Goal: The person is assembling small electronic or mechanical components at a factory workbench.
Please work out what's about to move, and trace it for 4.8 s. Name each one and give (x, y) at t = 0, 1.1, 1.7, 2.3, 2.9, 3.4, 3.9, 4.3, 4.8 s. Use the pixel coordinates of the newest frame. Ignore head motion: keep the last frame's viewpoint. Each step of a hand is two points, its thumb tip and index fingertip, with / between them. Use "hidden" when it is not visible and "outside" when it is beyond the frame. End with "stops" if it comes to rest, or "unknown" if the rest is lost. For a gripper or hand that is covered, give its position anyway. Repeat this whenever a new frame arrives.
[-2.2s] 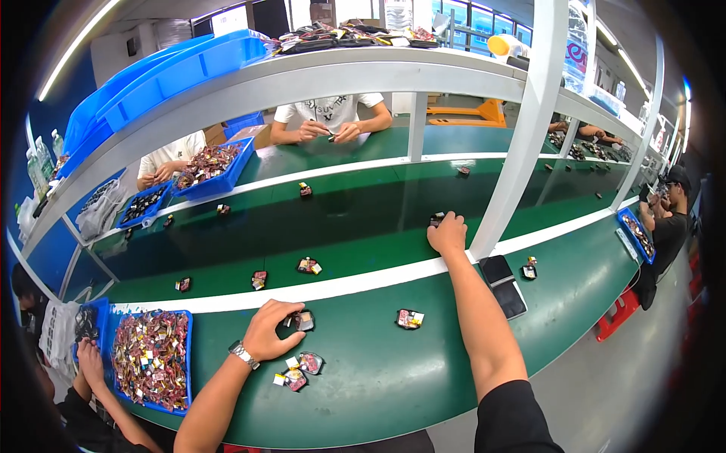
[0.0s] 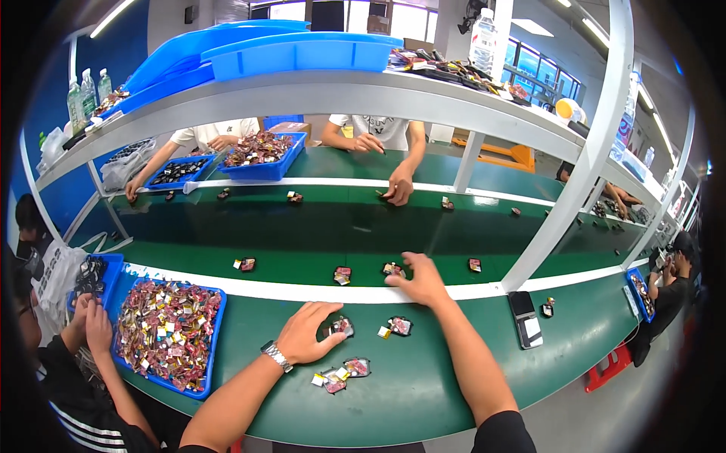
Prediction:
left hand: (341, 337)/(341, 309) (333, 317)/(343, 303) (337, 319)/(344, 306) (338, 321)/(345, 308) (341, 330)/(348, 317) (337, 322)/(345, 312) stops
right hand: (389, 280)/(406, 257) (349, 322)/(348, 314) (353, 322)/(350, 312) (352, 329)/(349, 322) (350, 336)/(349, 332) (347, 332)/(348, 326) (347, 330)/(344, 323) stops

